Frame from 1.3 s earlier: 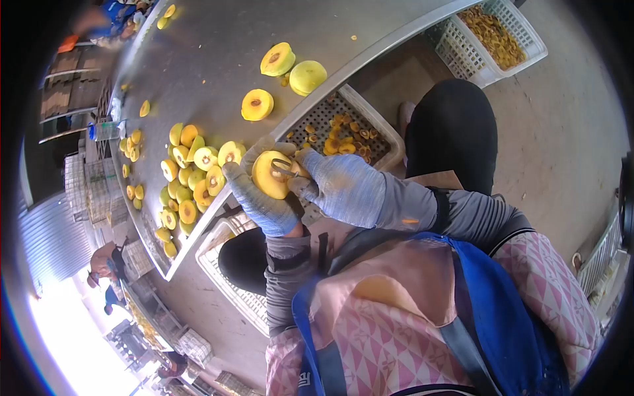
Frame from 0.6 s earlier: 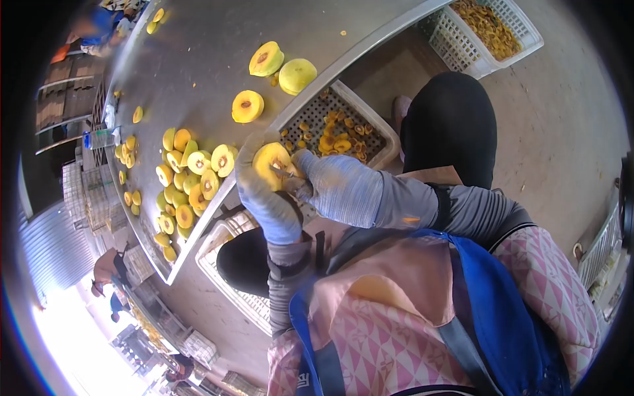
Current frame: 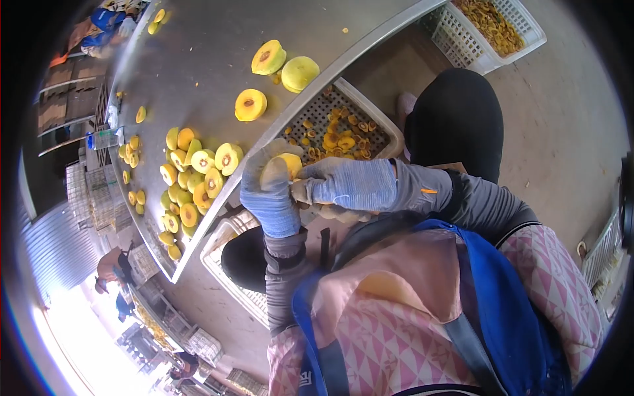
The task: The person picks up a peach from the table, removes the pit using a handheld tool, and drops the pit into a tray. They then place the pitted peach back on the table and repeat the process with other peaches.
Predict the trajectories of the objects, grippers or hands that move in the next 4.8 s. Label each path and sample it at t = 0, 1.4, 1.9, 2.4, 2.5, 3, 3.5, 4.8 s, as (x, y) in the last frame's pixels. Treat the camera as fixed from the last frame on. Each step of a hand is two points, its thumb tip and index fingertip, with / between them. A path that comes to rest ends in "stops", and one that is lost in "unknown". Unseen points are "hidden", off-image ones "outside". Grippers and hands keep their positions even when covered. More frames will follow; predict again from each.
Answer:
metal pitting tool: (298, 184) (302, 179) (265, 151) (282, 164) (285, 165) (289, 168) (290, 141) (285, 178)
yellow-green peach half: (203, 161) (205, 154) (244, 155) (267, 165) (270, 165) (274, 165) (280, 151) (275, 173)
left hand: (274, 159)/(278, 145) (209, 164)/(201, 166) (229, 144)/(228, 128) (226, 162)/(256, 140) (227, 160)/(260, 140) (252, 157)/(260, 143) (244, 159)/(269, 133) (249, 165)/(264, 151)
right hand: (298, 206)/(301, 213) (312, 191)/(312, 169) (275, 168)/(278, 148) (289, 180)/(300, 160) (293, 182)/(304, 161) (295, 185)/(304, 163) (298, 160)/(298, 136) (289, 197)/(298, 172)

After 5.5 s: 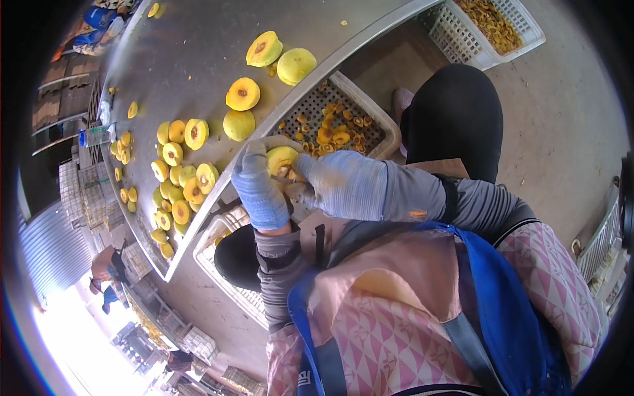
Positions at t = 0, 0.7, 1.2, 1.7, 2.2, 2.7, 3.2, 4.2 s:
metal pitting tool: (286, 180) (292, 172) (284, 186) (299, 182) (287, 156) (273, 145) (280, 159) (283, 163)
yellow-green peach half: (281, 163) (276, 162) (270, 176) (215, 281) hidden hidden hidden hidden
yellow peach half: (196, 134) (196, 134) (196, 134) (196, 134) (198, 126) (244, 157) (266, 154) (272, 155)
left hand: (253, 149)/(276, 141) (265, 157)/(267, 148) (257, 163)/(265, 154) (202, 268)/(199, 272) (206, 124)/(195, 116) (210, 159)/(239, 125) (223, 153)/(247, 133) (232, 150)/(249, 134)
right hand: (295, 196)/(304, 179) (291, 190)/(291, 178) (291, 190)/(291, 183) (317, 186)/(314, 170) (300, 174)/(306, 150) (280, 171)/(281, 146) (288, 177)/(297, 153) (290, 182)/(300, 160)

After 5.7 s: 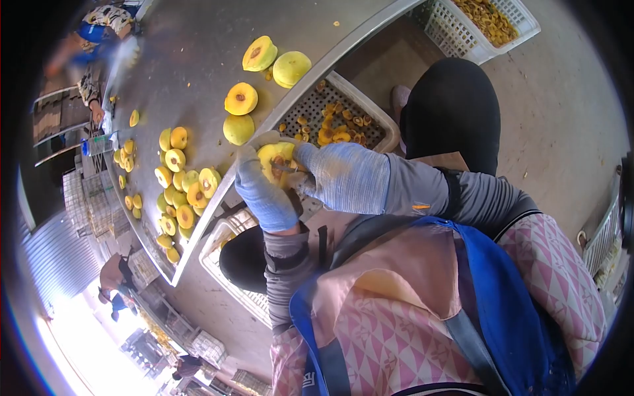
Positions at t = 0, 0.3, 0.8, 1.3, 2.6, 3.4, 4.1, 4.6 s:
metal pitting tool: (289, 168) (289, 167) (287, 169) (289, 171) (288, 173) (303, 177) (298, 171) (300, 157)
yellow peach half: (277, 162) (278, 161) (277, 162) (278, 164) (274, 171) (206, 295) hidden hidden
bunch of peach halves: (173, 148) (173, 148) (173, 148) (173, 148) (173, 148) (173, 148) (173, 148) (165, 74)
left hand: (240, 151)/(260, 138) (241, 150)/(261, 136) (238, 156)/(266, 138) (237, 157)/(266, 138) (262, 157)/(257, 145) (192, 276)/(195, 273) (192, 152)/(169, 147) (165, 83)/(138, 98)
right hand: (294, 183)/(296, 155) (294, 181)/(299, 156) (292, 184)/(293, 162) (293, 185)/(299, 165) (290, 186)/(297, 177) (310, 186)/(307, 167) (312, 183)/(312, 165) (300, 178)/(306, 153)

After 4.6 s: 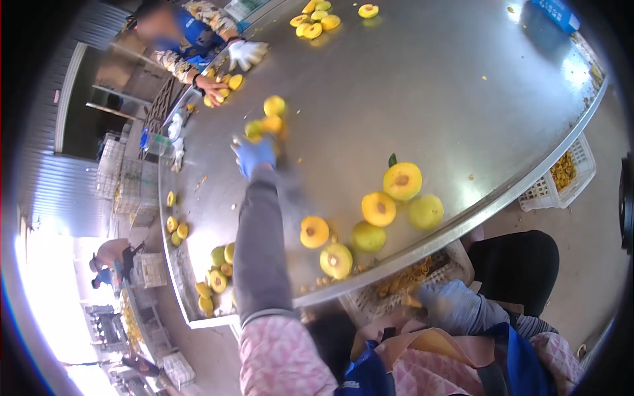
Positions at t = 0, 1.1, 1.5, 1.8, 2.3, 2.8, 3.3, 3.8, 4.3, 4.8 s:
metal pitting tool: (414, 302) (397, 330) (401, 329) (412, 335) (412, 336) (400, 326) (398, 321) (406, 319) (404, 312) (397, 323)
large yellow peach half with pit: (402, 181) (402, 181) (402, 181) (408, 175) (364, 210) stops
orange-yellow peach half: (378, 209) (378, 209) (378, 209) (365, 218) (344, 232) stops
large green peach half: (425, 212) (425, 212) (425, 212) (427, 211) (384, 238) stops
yellow-green peach half: hidden hidden hidden hidden hidden (265, 202) (293, 262) (309, 273) (300, 260) (300, 260)
orange-yellow peach half with pit: hidden hidden hidden hidden hidden hidden (271, 294) (271, 294) (254, 247) (410, 376)
left hand: (269, 138)/(231, 136) (248, 250)/(234, 242) (329, 234)/(319, 220) (438, 214)/(433, 184) (343, 223)/(337, 210) (269, 212)/(252, 196) (269, 278)/(289, 254) (315, 285)/(305, 267) (258, 240)/(248, 232) (376, 337)/(384, 314)
right hand: (412, 322)/(418, 299) (397, 346)/(404, 328) (405, 348)/(407, 329) (416, 356)/(417, 334) (413, 351)/(419, 331) (400, 343)/(407, 323) (400, 339)/(406, 317) (402, 340)/(409, 315) (399, 333)/(406, 307) (394, 341)/(399, 317)

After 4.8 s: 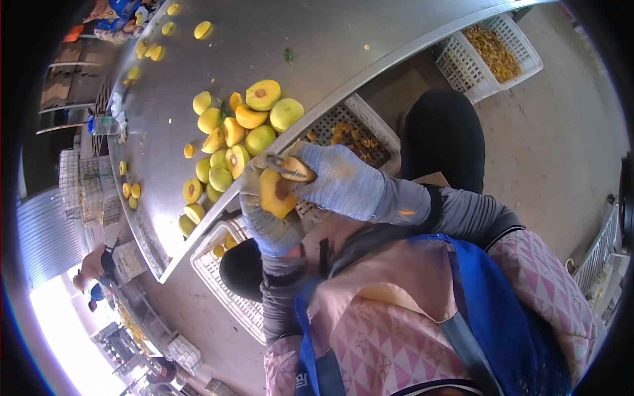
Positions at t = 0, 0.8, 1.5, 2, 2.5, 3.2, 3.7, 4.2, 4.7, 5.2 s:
metal pitting tool: (288, 168) (301, 176) (315, 191) (314, 192) (317, 182) (317, 191) (314, 180) (314, 194) (297, 178) (289, 171)
orange-yellow peach half with pit: (276, 192) (298, 179) (310, 180) (310, 176) (303, 167) (297, 176) (234, 229) hidden hidden hidden
yellow peach half with pit: (192, 190) (192, 190) (192, 190) (192, 190) (192, 190) (192, 190) (192, 190) (192, 190) (179, 186) (269, 175)
left hand: (262, 181)/(267, 156) (266, 177)/(275, 157) (261, 166)/(292, 155) (261, 165)/(290, 154) (284, 170)/(280, 164) (287, 165)/(281, 157) (203, 215)/(231, 200) (181, 243)/(178, 240) (184, 182)/(174, 175) (223, 176)/(254, 144)
right hand: (289, 190)/(289, 163) (309, 196)/(316, 172) (321, 207)/(322, 180) (319, 203)/(323, 180) (322, 197)/(329, 188) (316, 201)/(315, 195) (322, 192)/(325, 175) (320, 202)/(327, 188) (297, 192)/(307, 173) (297, 188)/(301, 166)

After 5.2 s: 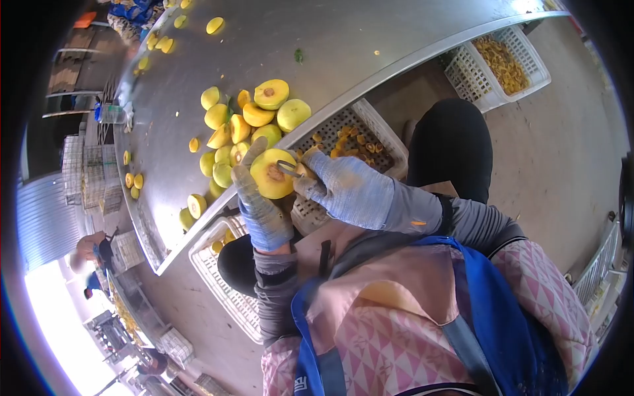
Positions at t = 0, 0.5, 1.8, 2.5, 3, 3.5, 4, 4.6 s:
metal pitting tool: (293, 170) (305, 170) (314, 184) (319, 188) (327, 179) (327, 183) (323, 188) (318, 173)
yellow peach half with pit: (273, 173) (291, 169) (306, 168) (315, 171) (322, 163) (205, 256) hidden hidden
left hand: (228, 171)/(260, 141) (250, 167)/(278, 142) (272, 154)/(297, 145) (303, 157)/(307, 152) (306, 149)/(308, 143) (183, 251)/(192, 241) (201, 146)/(199, 140) (201, 113)/(194, 106)
right hand: (300, 188)/(306, 166) (311, 189)/(322, 168) (320, 193)/(333, 180) (319, 199)/(315, 183) (324, 178)/(321, 184) (339, 197)/(339, 181) (329, 196)/(333, 180) (323, 188)/(326, 171)

